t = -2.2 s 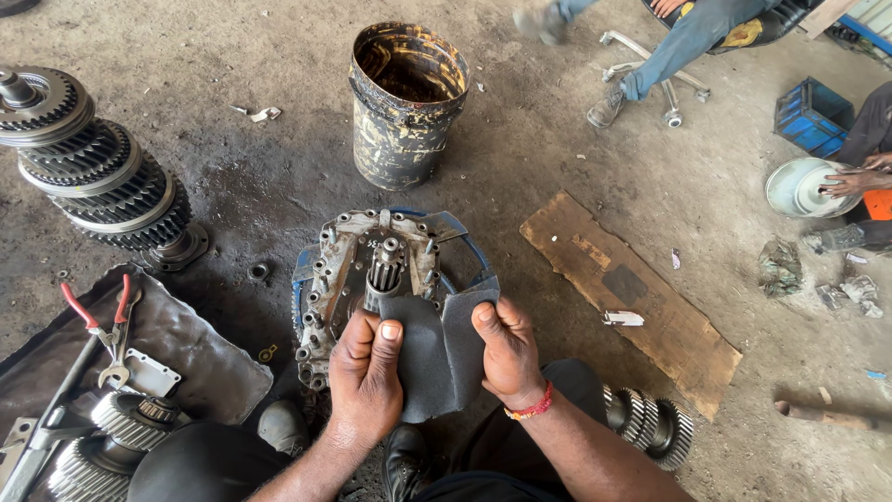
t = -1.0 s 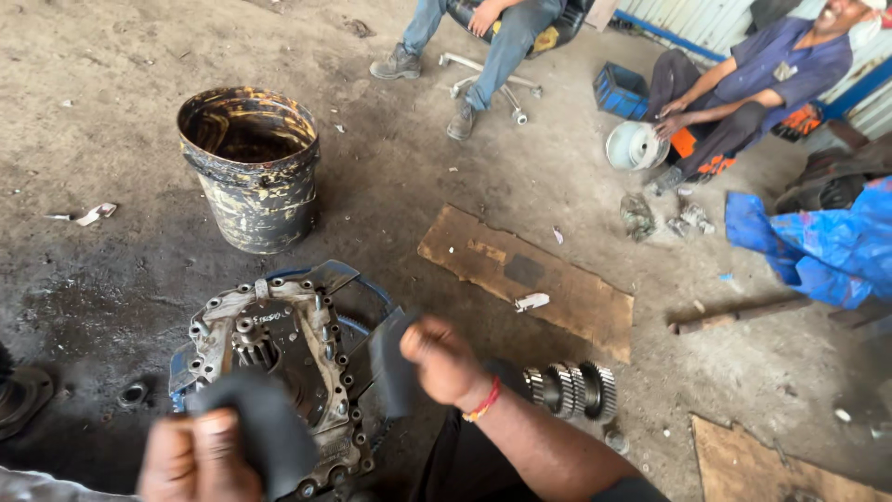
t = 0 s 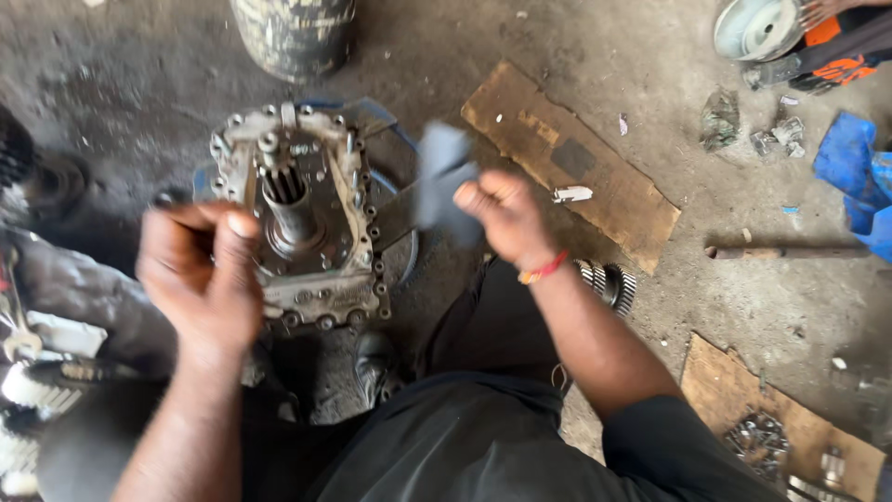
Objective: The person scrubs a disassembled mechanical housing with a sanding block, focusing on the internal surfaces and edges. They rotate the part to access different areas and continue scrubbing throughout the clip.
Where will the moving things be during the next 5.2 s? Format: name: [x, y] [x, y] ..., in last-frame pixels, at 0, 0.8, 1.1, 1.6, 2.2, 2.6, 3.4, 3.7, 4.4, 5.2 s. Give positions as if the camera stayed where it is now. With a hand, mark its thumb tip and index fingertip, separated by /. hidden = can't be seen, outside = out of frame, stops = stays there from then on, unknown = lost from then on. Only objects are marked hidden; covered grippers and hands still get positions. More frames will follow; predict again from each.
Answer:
wider dark grey sandpaper piece: [443, 181] [444, 199] [451, 194] [410, 197] [344, 205] [354, 214] [359, 206] [335, 212] [364, 199] [462, 206]
narrower dark grey sandpaper piece: [457, 206] [430, 195] [418, 189] stops
left hand: [247, 217]/[232, 230] [299, 201]/[262, 199] [292, 197]/[260, 194] [371, 248]/[352, 205] [357, 242]/[340, 208] [344, 255]/[351, 213] [355, 238]/[356, 233] [328, 215]/[331, 212] [384, 272]/[353, 207] [262, 487]/[144, 244]
right hand: [459, 198]/[478, 212] [423, 181]/[425, 187] [435, 169]/[438, 176] [413, 196]/[408, 159] [350, 227]/[346, 161] [365, 220]/[370, 181] [371, 226]/[373, 196] [371, 253]/[394, 167] [351, 206]/[353, 160] [448, 215]/[457, 113]

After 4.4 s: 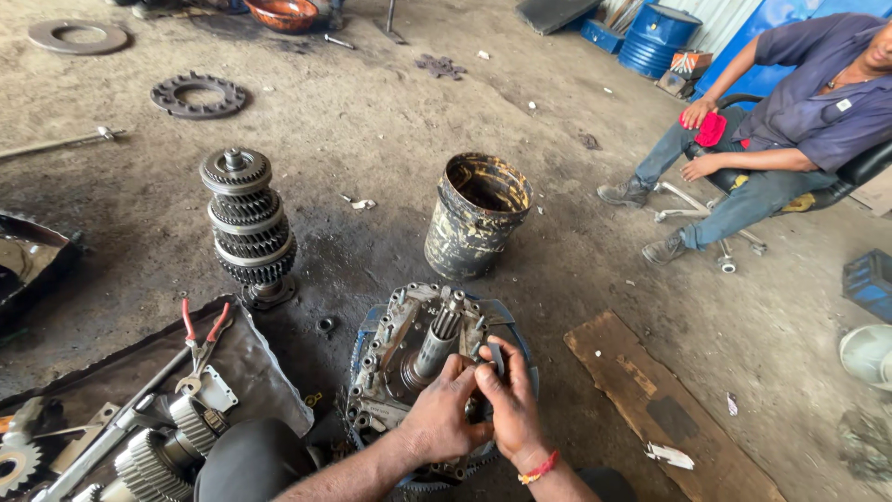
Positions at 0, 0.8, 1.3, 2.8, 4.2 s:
wider dark grey sandpaper piece: [492, 368] [576, 379] [573, 366] [495, 411] [484, 394]
left hand: [489, 430]/[484, 371] [440, 473]/[441, 325] [408, 411]/[412, 292] [476, 309]/[470, 313] [478, 314]/[470, 308]
right hand: [483, 369]/[492, 340] [565, 381]/[583, 323] [568, 359]/[582, 316] [489, 428]/[486, 402] [490, 431]/[465, 390]

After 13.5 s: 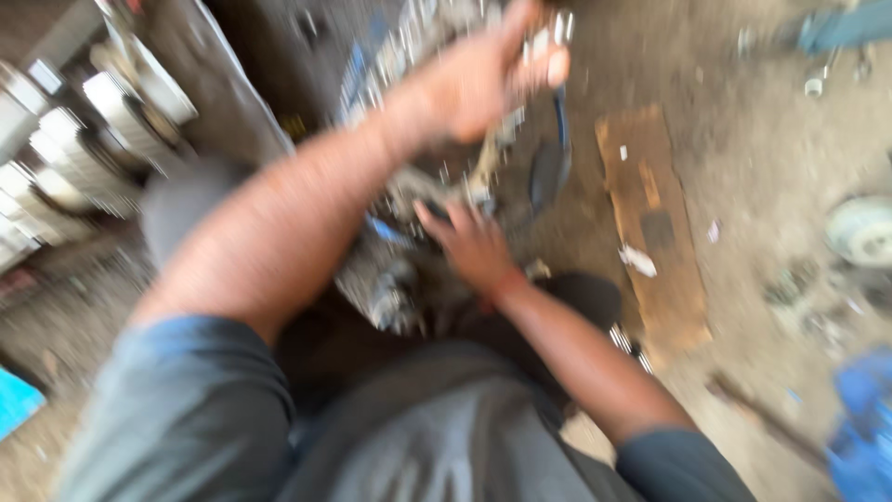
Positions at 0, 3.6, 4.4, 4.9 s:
wider dark grey sandpaper piece: [436, 212] hidden [446, 266] [457, 254]
left hand: [557, 65]/[549, 10] [531, 70]/[515, 60] [521, 76]/[516, 40] [526, 73]/[512, 38]
right hand: [450, 237]/[419, 207] [442, 278]/[466, 234] stops

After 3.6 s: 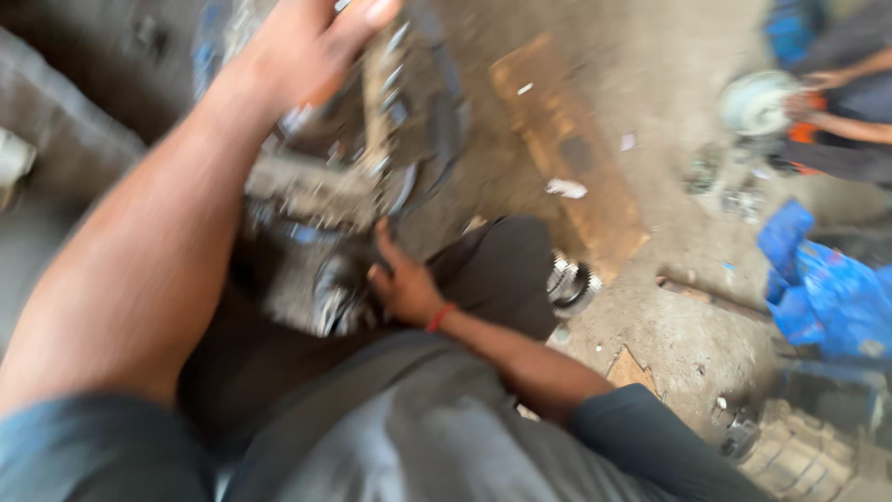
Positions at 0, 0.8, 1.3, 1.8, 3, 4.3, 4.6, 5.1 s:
wider dark grey sandpaper piece: hidden [374, 246] [382, 232] [387, 232] [381, 245] [386, 243] [386, 237] [385, 247]
left hand: [374, 14]/[359, 9] [363, 23]/outside [370, 19]/outside [382, 17]/outside [382, 17]/outside [382, 17]/outside [382, 12]/outside [380, 13]/outside

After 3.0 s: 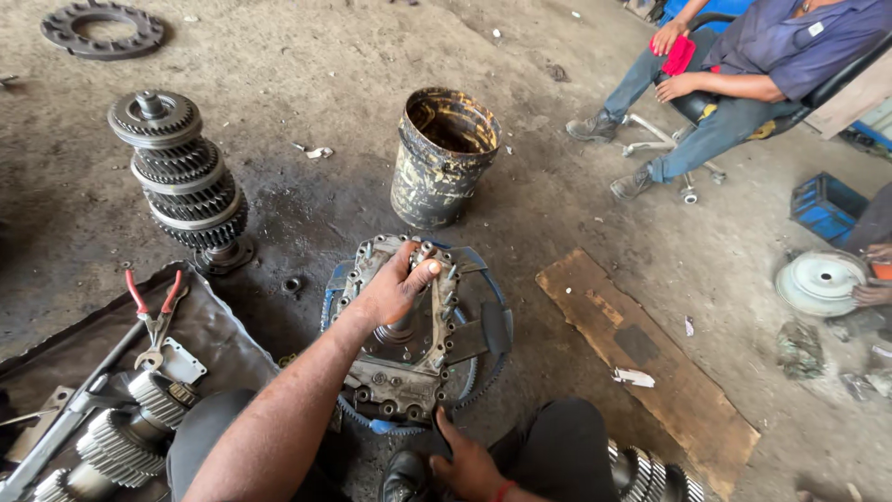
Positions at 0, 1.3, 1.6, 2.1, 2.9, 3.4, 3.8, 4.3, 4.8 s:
wider dark grey sandpaper piece: [440, 436] [445, 434] [445, 428] [443, 438] [439, 441] [480, 384] [453, 286] [453, 294] [454, 296]
left hand: [436, 264]/[431, 251] [436, 264]/[429, 250] [435, 262]/[428, 249] [434, 262]/[425, 247] [432, 266]/[421, 251] [432, 267]/[427, 251] [446, 261]/[431, 265] stops
right hand: [434, 460]/[442, 405] [439, 461]/[445, 404] [438, 461]/[445, 402] [437, 459]/[442, 399] [434, 465]/[440, 407] [471, 404]/[474, 363] [469, 317]/[449, 287] [465, 319]/[442, 284] [458, 316]/[442, 297]

